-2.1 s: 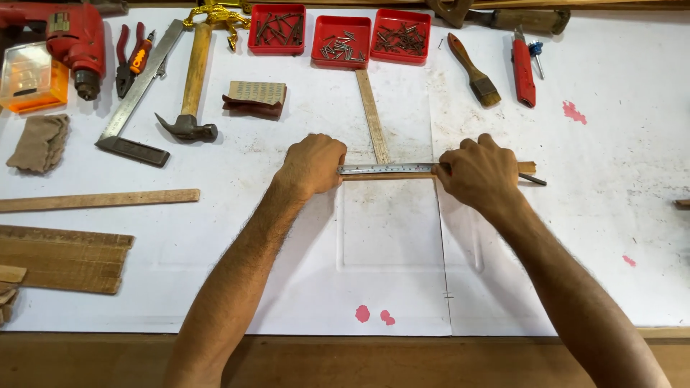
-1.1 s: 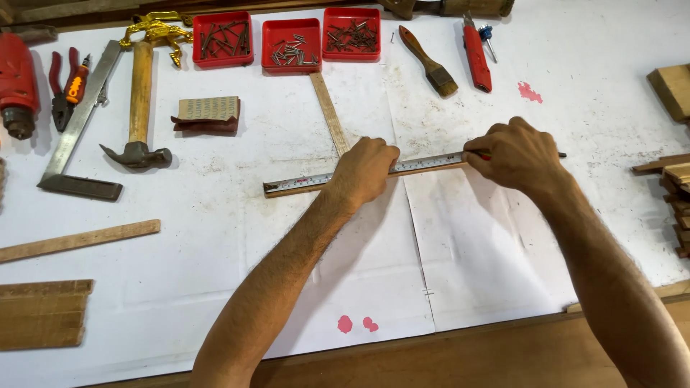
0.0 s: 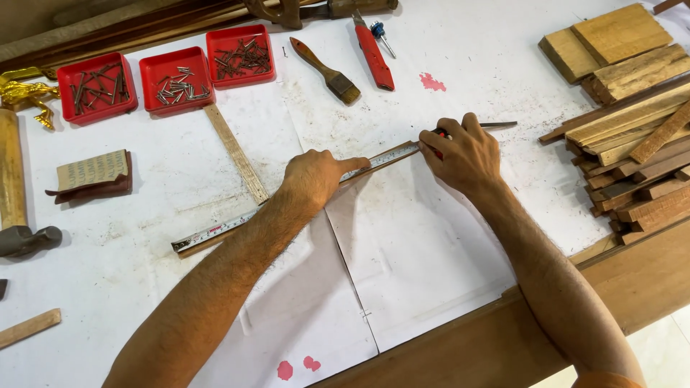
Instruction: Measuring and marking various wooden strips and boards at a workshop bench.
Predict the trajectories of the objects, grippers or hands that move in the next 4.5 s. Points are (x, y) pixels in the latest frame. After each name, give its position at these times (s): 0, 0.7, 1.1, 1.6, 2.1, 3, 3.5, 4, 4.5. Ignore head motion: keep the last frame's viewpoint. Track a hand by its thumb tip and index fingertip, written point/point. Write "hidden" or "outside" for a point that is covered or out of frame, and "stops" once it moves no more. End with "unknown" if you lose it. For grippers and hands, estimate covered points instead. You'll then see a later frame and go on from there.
black and green tape measure: (442, 140) (399, 156) (362, 168) (371, 164) (373, 168) (381, 159) (381, 165) stops
red pencil: (436, 150) (399, 158) (394, 160) (388, 163) (381, 166) (362, 179) (361, 195) stops
left hand: (324, 192)/(365, 163) (314, 188)/(351, 165) (328, 182)/(322, 173) (310, 186)/(332, 179) (315, 188)/(336, 178) (322, 189)/(329, 183) stops
right hand: (423, 145)/(422, 141) (385, 157)/(385, 151) (348, 179)/(349, 168) (349, 176)/(353, 168) (370, 182)/(359, 142) (346, 179)/(344, 179) (344, 191)/(342, 183) stops

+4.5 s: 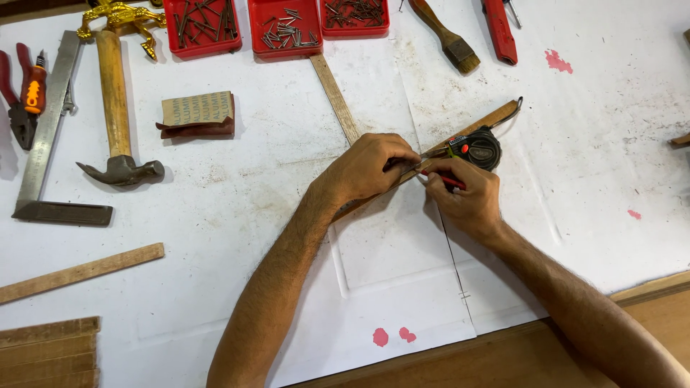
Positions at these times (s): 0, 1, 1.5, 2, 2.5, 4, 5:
black and green tape measure: (478, 150) (466, 159) (462, 168) (480, 163) (562, 120) hidden hidden
red pencil: (450, 181) (491, 116) (471, 118) (498, 114) (591, 89) (194, 158) (7, 268)
brown wooden strip: (403, 178) (402, 184) (402, 201) (402, 201) (380, 181) (390, 154) (390, 154)
left hand: (407, 169)/(417, 164) (406, 168)/(414, 160) (408, 162)/(410, 151) (445, 167)/(451, 135) (446, 166)/(435, 150) (161, 204)/(154, 202) (20, 337)/(14, 318)
right hand: (432, 172)/(429, 164) (465, 148)/(464, 127) (440, 189)/(445, 138) (453, 184)/(469, 128) (534, 129)/(564, 97) (214, 197)/(197, 184) (49, 286)/(32, 289)

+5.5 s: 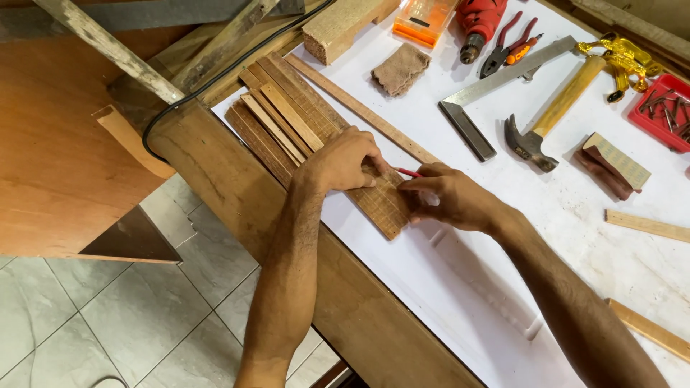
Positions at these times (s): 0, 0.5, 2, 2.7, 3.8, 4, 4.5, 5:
red pencil: (410, 172) (435, 158) outside outside outside outside outside outside
brown wooden strip: (652, 331) (652, 331) (652, 331) (677, 374) (646, 365) (646, 362) (669, 375) outside
brown wooden strip: (336, 121) (344, 126) outside outside (666, 355) (663, 351) (676, 359) outside
left hand: (379, 190)/(381, 177) (385, 178)/(390, 157) outside outside outside outside outside outside
right hand: (412, 223)/(398, 186) (433, 200)/(418, 169) outside outside outside outside outside outside

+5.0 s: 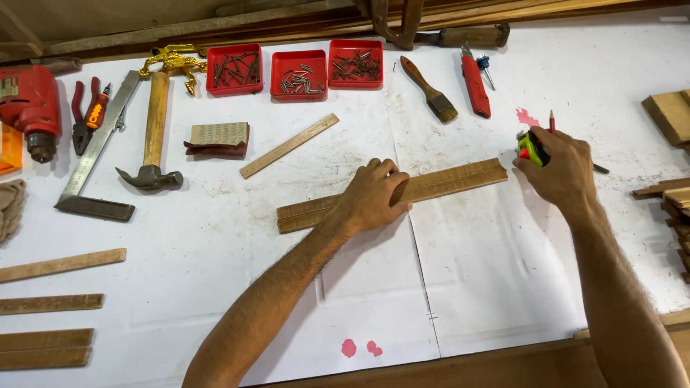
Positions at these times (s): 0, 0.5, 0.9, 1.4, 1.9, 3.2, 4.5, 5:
black and green tape measure: (535, 149) (488, 136) (506, 132) stops
red pencil: (552, 123) (482, 108) (299, 147) (92, 174) (84, 170) (179, 115) (407, 160) (405, 165)
brown wooden strip: (397, 200) (404, 201) (399, 195) (399, 195) (399, 195) (399, 195) (395, 186) (397, 185)
steel try square: (98, 143) (98, 143) (98, 143) (98, 143) (107, 130) (221, 88) (398, 222) (398, 225)
left hand: (412, 208)/(403, 180) (378, 197)/(372, 172) (254, 192)/(245, 173) (83, 212)/(57, 195) (86, 213)/(65, 198) (75, 154)/(107, 143) (365, 169)/(373, 147) (368, 170)/(376, 149)
right hand: (515, 165)/(532, 132) (465, 148)/(471, 122) (305, 186)/(293, 161) (114, 211)/(101, 189) (94, 204)/(112, 191) (179, 160)/(162, 138) (403, 195)/(402, 174) (405, 196)/(401, 178)

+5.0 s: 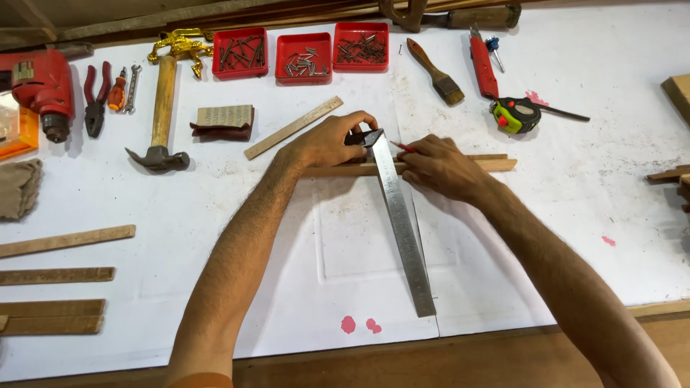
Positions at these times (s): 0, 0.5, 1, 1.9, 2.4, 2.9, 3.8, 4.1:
red pencil: (405, 148) (408, 141) (421, 138) (417, 125) (418, 125) (398, 126) (423, 127) (423, 128)
brown wooden strip: (397, 169) (392, 162) (397, 155) (370, 157) (365, 155) (366, 156) (401, 152) (401, 152)
brown wooden strip: (397, 161) (392, 153) (397, 142) (368, 148) (362, 147) (364, 148) (400, 140) (400, 140)
steel try square: (398, 210) (381, 214) (389, 205) (394, 203) (394, 203) (394, 203) (401, 204) (402, 203)
left hand: (366, 154)/(374, 131) (343, 160)/(354, 133) (352, 148)/(360, 123) (265, 133)/(267, 127) (265, 154)/(260, 142) (290, 157)/(279, 147) (381, 143)/(384, 133) (378, 150)/(380, 136)
right hand: (405, 180)/(401, 162) (409, 170)/(407, 157) (412, 167)/(413, 154) (408, 157)/(408, 135) (405, 158)/(407, 137) (395, 159)/(388, 140) (416, 152)/(414, 135) (415, 152)/(413, 136)

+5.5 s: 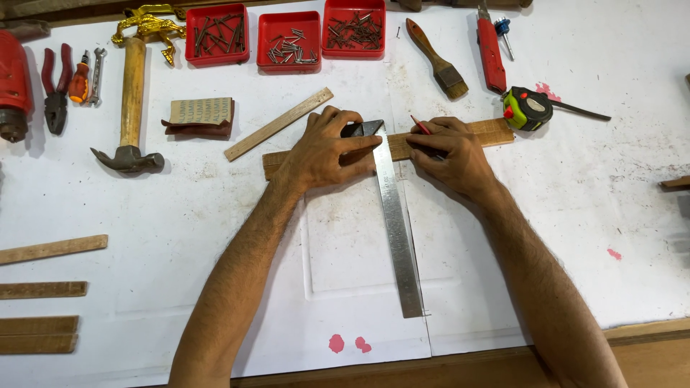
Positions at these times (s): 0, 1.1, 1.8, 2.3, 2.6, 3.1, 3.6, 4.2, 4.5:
red pencil: (422, 128) (421, 137) (419, 151) (418, 153) (420, 154) (417, 138) (412, 146) (419, 166) (420, 166)
left hand: (374, 172)/(375, 146) (364, 167)/(363, 156) (363, 163)/(361, 156) (362, 163)/(360, 158) (363, 163)/(361, 159) stops
right hand: (412, 156)/(411, 138) (403, 133)/(404, 130) (400, 149)/(400, 144) (401, 156)/(401, 154) (402, 155)/(403, 152) (399, 135)/(399, 133) (395, 141)/(396, 138) (404, 163)/(409, 163) (403, 165)/(406, 164)

